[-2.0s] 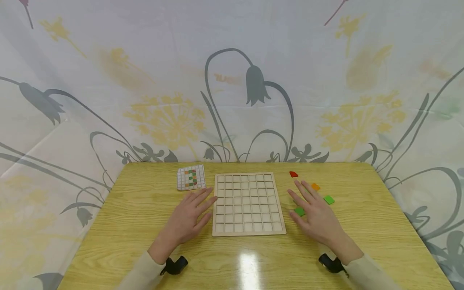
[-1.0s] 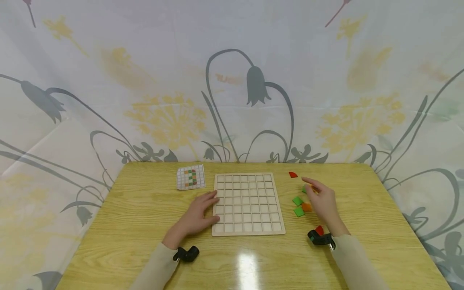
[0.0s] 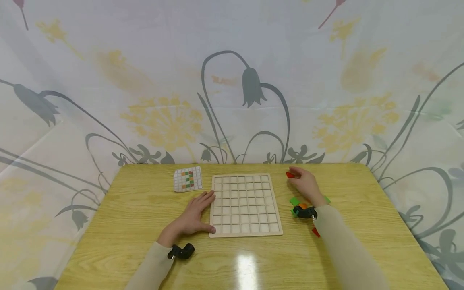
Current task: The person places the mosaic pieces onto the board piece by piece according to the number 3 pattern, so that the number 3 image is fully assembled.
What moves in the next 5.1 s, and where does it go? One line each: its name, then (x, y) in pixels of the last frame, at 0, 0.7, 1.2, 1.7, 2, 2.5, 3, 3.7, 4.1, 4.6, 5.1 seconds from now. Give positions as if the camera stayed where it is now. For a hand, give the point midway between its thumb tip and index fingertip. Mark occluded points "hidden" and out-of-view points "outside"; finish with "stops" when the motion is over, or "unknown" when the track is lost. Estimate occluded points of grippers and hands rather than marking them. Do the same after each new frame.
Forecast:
red quarter-circle tile: (290, 175) (290, 175) (290, 174) (290, 175) (290, 175) (291, 174) (290, 175) (272, 177) (260, 181) (249, 184) (250, 184)
right hand: (290, 173) (290, 172) (290, 173) (289, 174) (289, 174) (291, 174) (287, 174) (270, 177) (258, 181) (246, 184) (246, 184)

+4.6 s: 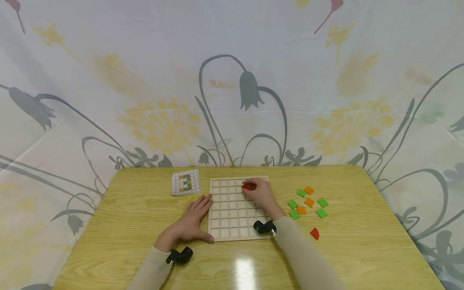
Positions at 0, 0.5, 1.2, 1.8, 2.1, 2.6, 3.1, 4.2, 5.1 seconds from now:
right hand: (244, 187) (244, 186) (249, 186) (247, 188) (246, 187) (247, 188) (247, 189) (255, 186) (285, 191)

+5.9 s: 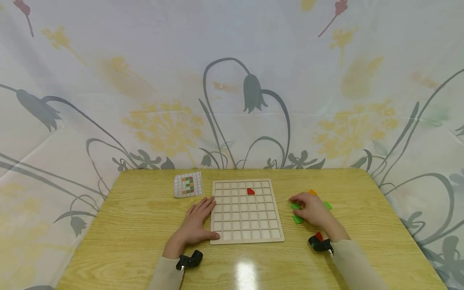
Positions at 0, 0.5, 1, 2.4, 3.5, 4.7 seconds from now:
green square tile: (295, 206) (295, 207) (294, 206) (269, 197) (247, 192) (243, 191)
right hand: (292, 205) (293, 206) (293, 205) (268, 196) (246, 191) (244, 190)

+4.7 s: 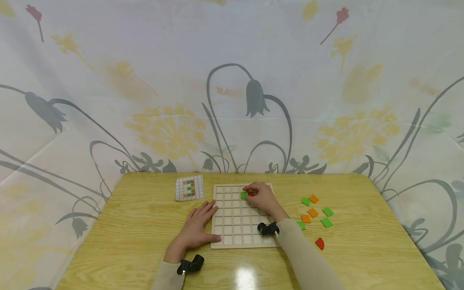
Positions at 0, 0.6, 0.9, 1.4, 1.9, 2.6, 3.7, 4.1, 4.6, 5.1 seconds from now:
right hand: (246, 193) (246, 195) (246, 195) (246, 196) (246, 195) (254, 187) (291, 190) (306, 201) (312, 212) (312, 213)

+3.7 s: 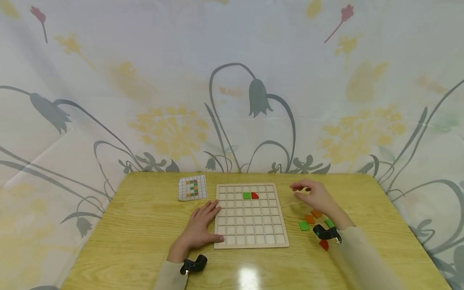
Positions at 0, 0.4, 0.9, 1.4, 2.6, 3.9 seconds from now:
orange square tile: (317, 213) (317, 213) (317, 213) (318, 213) (316, 209) (287, 200)
right hand: (294, 190) (310, 201) (316, 212) (315, 214) (314, 211) (285, 199)

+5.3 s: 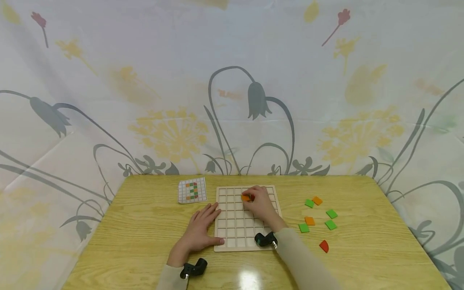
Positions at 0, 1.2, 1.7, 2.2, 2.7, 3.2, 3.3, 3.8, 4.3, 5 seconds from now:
right hand: (244, 198) (240, 196) (241, 197) (241, 197) (240, 198) (240, 195) (242, 195) (251, 191) (268, 197) (306, 198)

